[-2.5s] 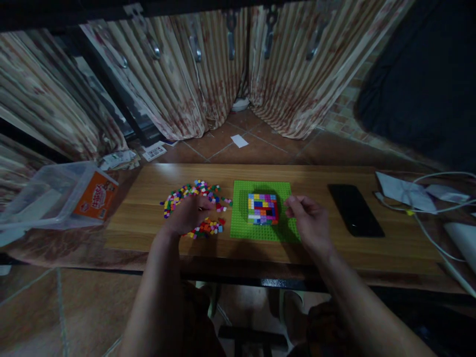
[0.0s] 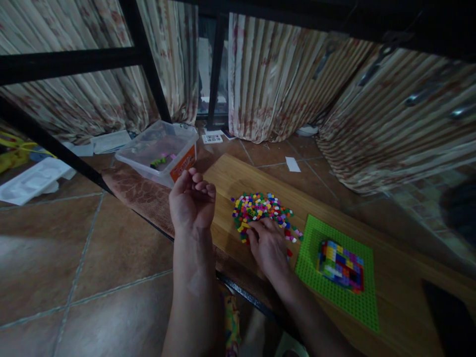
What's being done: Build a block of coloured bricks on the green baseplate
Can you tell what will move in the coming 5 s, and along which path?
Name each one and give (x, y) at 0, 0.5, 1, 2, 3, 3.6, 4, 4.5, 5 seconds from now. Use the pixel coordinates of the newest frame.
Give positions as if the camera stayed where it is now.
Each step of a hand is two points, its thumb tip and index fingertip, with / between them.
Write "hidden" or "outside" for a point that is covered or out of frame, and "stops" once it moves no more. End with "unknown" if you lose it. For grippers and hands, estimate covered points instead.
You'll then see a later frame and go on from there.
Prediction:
long yellow brick: (245, 226) hidden hidden (356, 283) hidden (357, 288) stops
left hand: (190, 170)/(195, 173) (193, 170)/(195, 170) (204, 168)/(205, 167) (344, 267)/(332, 251) (354, 277)/(329, 242) (337, 251)/(327, 246) (318, 215)/(313, 215) (265, 172)/(262, 174) (248, 171)/(245, 171)
right hand: (251, 229)/(248, 227) (248, 224)/(244, 227) (259, 228)/(253, 227) (372, 292)/(362, 290) (367, 281)/(356, 281) (398, 281)/(367, 277) (408, 286)/(381, 281) (306, 280)/(297, 276) (277, 255)/(270, 253)

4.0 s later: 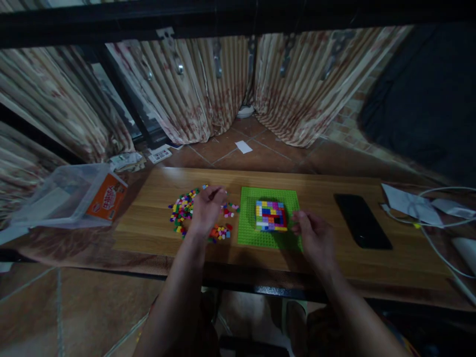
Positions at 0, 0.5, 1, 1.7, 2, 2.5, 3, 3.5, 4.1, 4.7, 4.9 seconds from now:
small lime green brick: hidden hidden hidden hidden hidden hidden hidden hidden hidden (218, 208) (243, 226)
left hand: (225, 190)/(226, 191) (145, 180)/(150, 182) (129, 186)/(133, 186) (117, 189)/(123, 188) (114, 189)/(121, 189) (110, 191)/(116, 190) (114, 189)/(119, 190) (113, 189)/(120, 189) (115, 190)/(120, 189) (202, 195)/(205, 194) (247, 220)/(247, 222)
right hand: (299, 211)/(293, 216) (235, 247)/(230, 248) (216, 238)/(213, 239) (196, 214)/(194, 207) (198, 225)/(194, 226) (201, 208)/(199, 210) (197, 214)/(196, 212) (200, 215)/(197, 215) (193, 212)/(193, 214) (209, 209)/(214, 212) (241, 224)/(242, 228)

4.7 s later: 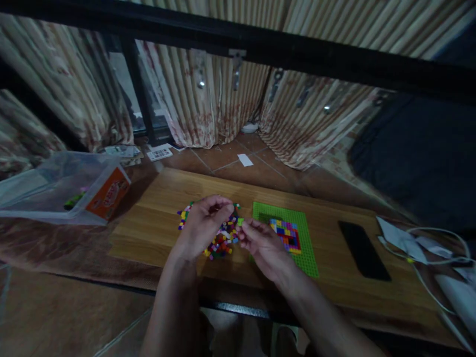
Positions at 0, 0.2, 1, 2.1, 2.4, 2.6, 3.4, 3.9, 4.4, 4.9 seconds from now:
small lime green brick: (240, 222) (267, 245) (281, 247) (275, 242) stops
left hand: (236, 208)/(234, 207) (274, 239)/(272, 242) (279, 249)/(282, 248) (279, 247)/(281, 231) (276, 248)/(280, 230) (277, 250)/(280, 230) (279, 249)/(279, 227) (236, 236)/(237, 239) (237, 243)/(237, 242) (264, 246)/(263, 248)
right hand: (241, 224)/(240, 227) (272, 244)/(268, 247) (308, 255)/(299, 252) (284, 239)/(295, 228) (283, 240)/(294, 228) (283, 240)/(294, 227) (280, 242)/(293, 228) (289, 241)/(291, 230) stops

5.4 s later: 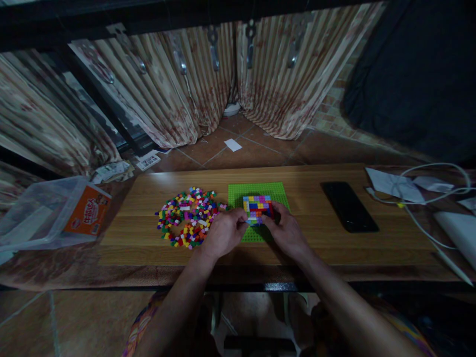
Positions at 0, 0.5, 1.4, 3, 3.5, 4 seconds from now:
green baseplate with multicoloured brick block: (259, 211) (259, 211) (259, 211) hidden (284, 226) (280, 222)
left hand: (246, 225)/(247, 227) (245, 225)/(247, 224) (248, 217)/(245, 215) outside (180, 287)/(158, 257) (207, 237)/(174, 217)
right hand: (263, 214)/(269, 203) (251, 218)/(269, 201) (271, 206)/(266, 205) unknown

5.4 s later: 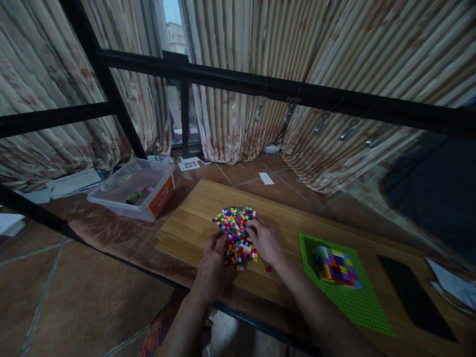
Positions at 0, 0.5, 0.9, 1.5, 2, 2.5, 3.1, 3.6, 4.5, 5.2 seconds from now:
small lilac brick: hidden hidden hidden hidden (295, 241) (355, 250) (323, 245) (322, 245) (314, 249) (311, 249)
left hand: (230, 266)/(226, 236) (227, 258)/(223, 235) (227, 257)/(223, 236) (228, 259)/(224, 235) (236, 267)/(225, 237) (240, 256)/(233, 230) (324, 258)/(319, 244) (328, 262)/(325, 245) (323, 270)/(314, 252) (319, 263)/(311, 248)
right hand: (247, 229)/(244, 230) (245, 230)/(245, 232) (251, 231)/(246, 231) (245, 228)/(244, 232) (299, 240)/(293, 239) (358, 255)/(350, 249) (326, 247)/(321, 241) (326, 248)/(319, 242) (331, 248)/(321, 248) (320, 248)/(313, 247)

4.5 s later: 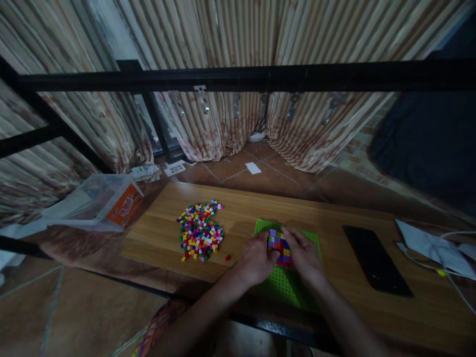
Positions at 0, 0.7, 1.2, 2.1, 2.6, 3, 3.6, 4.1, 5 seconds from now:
left hand: (276, 252)/(273, 236) (273, 246)/(270, 232) (275, 247)/(271, 235) (269, 244)/(267, 237) (193, 217)/(198, 210) unknown
right hand: (285, 229)/(281, 230) (275, 231)/(272, 231) (275, 232)/(273, 233) (272, 232)/(273, 235) (272, 231)/(272, 236) (273, 231)/(272, 236) (273, 231)/(272, 237) (273, 230)/(271, 235) (279, 224)/(273, 227)

